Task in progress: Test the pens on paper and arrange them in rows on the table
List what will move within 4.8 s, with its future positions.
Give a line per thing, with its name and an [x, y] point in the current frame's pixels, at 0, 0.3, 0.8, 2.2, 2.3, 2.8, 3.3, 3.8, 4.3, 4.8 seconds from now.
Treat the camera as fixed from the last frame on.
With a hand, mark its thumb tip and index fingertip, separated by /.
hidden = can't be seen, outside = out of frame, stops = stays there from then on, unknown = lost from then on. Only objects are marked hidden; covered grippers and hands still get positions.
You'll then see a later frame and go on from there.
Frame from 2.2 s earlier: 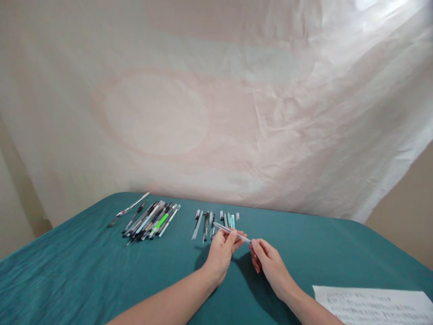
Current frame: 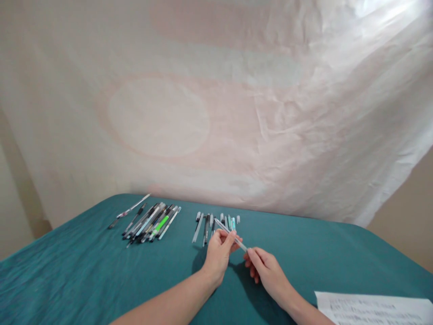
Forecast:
thin black ink refill: hidden hidden hidden hidden hidden hidden hidden [252, 234] [243, 230] [240, 227]
left hand: [234, 232]/[231, 238] [234, 232]/[230, 238] [226, 229]/[228, 234] [221, 229]/[223, 232] [221, 229]/[224, 232] [221, 229]/[224, 233] [222, 230]/[226, 234] [225, 230]/[228, 239] [234, 232]/[235, 241] [234, 233]/[236, 242]
right hand: [250, 250]/[246, 262] [249, 252]/[246, 262] [248, 256]/[245, 260] [240, 225]/[240, 226] [240, 225]/[240, 226] [242, 231]/[243, 237] [250, 259]/[247, 255] [266, 253]/[263, 250] [247, 243]/[247, 236] [238, 244]/[241, 250]

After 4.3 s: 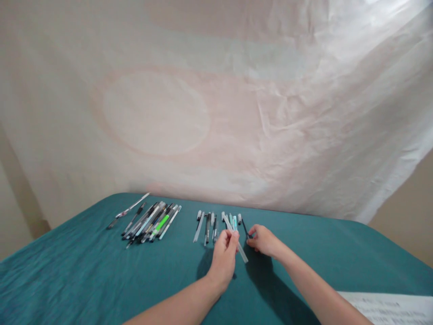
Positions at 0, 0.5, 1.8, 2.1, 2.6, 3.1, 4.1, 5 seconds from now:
clear gray pen barrel: [237, 242] [233, 236] [247, 230] stops
bright green pen: [162, 223] [162, 223] [162, 223] [162, 223] [162, 223] hidden hidden [255, 253]
left hand: [236, 232]/[237, 241] [237, 233]/[239, 242] [238, 236]/[238, 236] [239, 236]/[240, 239] [233, 226]/[237, 232] [174, 212]/[164, 205] [180, 218]/[175, 218] [255, 234]/[256, 246]
right hand: [250, 242]/[250, 235] [241, 245]/[245, 250] [252, 235]/[250, 236] [251, 235]/[248, 240] [251, 237]/[249, 244] [254, 236]/[252, 240] [255, 236]/[253, 243] [269, 221]/[261, 229]

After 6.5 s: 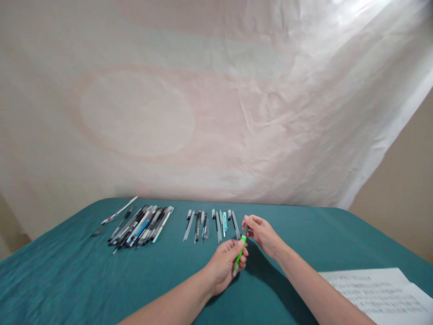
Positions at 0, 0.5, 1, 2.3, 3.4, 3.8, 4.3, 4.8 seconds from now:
gray and white pen tip section: [246, 227] [246, 227] [245, 227] [246, 225] [257, 214] [242, 218] [238, 217] [236, 217]
right hand: [247, 218]/[247, 225] [249, 219]/[245, 224] [248, 220]/[244, 223] [247, 221]/[246, 225] [261, 208]/[257, 208] [239, 211]/[243, 215] [235, 211]/[238, 215] [244, 219]/[241, 228]

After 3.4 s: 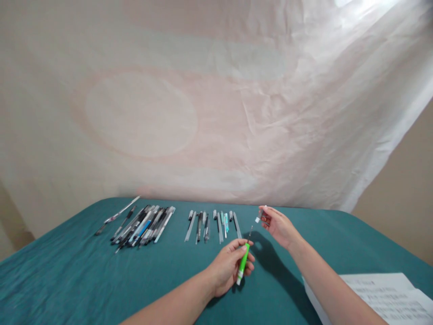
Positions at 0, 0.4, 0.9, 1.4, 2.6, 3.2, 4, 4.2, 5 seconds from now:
bright green pen: [244, 262] [243, 262] [242, 261] [241, 260] [238, 267] [238, 265] [241, 261] [242, 257] [246, 231]
gray and white pen tip section: [259, 216] [244, 220] [240, 219] stops
left hand: [248, 247]/[251, 245] [247, 246]/[250, 244] [246, 245]/[249, 244] [243, 244]/[245, 242] [244, 243]/[245, 250] [241, 241]/[244, 247] [245, 245]/[247, 242] [242, 242]/[244, 238] [233, 235]/[230, 231]
right hand: [264, 210]/[260, 209] [241, 213]/[245, 217] [237, 212]/[240, 216] [246, 221]/[244, 229] [242, 223]/[245, 226] [244, 235]/[243, 241] [244, 220]/[246, 225] [247, 225]/[248, 229] [244, 233]/[246, 236]

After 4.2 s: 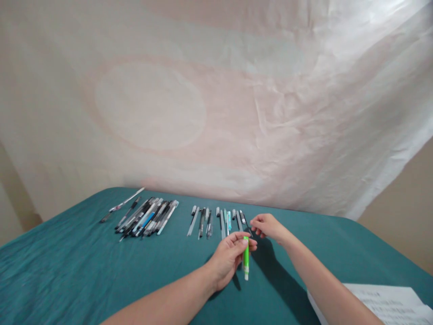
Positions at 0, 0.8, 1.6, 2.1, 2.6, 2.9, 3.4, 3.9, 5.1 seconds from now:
bright green pen: [246, 256] [250, 230] [248, 224] stops
white and mint pen: hidden hidden hidden hidden [163, 222] [173, 216] [190, 208] [255, 276] [239, 281]
left hand: [247, 241]/[249, 237] [238, 234]/[234, 228] [238, 236]/[236, 232] [242, 240]/[237, 231] [195, 213]/[197, 213] [171, 209]/[174, 209] [190, 209]/[189, 211] [264, 256]/[263, 263] [258, 249]/[260, 263]
right hand: [251, 224]/[252, 228] [249, 232]/[251, 235] [249, 223]/[248, 224] [254, 226]/[251, 227] [245, 268]/[241, 275] [245, 268]/[243, 276] [247, 266]/[244, 272] [267, 240]/[256, 251] [259, 247]/[261, 262]

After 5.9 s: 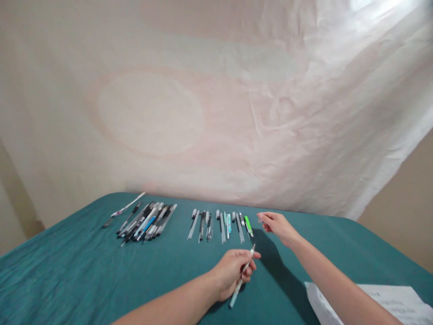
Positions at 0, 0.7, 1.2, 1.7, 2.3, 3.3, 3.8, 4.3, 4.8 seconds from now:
small translucent pen cap: [260, 218] [251, 217] [247, 218] [247, 218] [247, 218] [247, 218] [247, 218] [247, 218] hidden
left hand: [255, 256]/[260, 258] [253, 253]/[260, 257] [253, 263]/[263, 267] [253, 264]/[263, 269] [253, 264]/[263, 268] [253, 264]/[263, 268] [254, 267]/[264, 271] [254, 267]/[264, 272] [248, 249]/[257, 251]
right hand: [259, 216]/[259, 221] [250, 214]/[251, 217] [222, 217]/[219, 217] [209, 219]/[204, 220] [210, 221]/[206, 222] [213, 222]/[205, 220] [207, 244]/[205, 239] [210, 241]/[206, 240] [233, 222]/[229, 222]

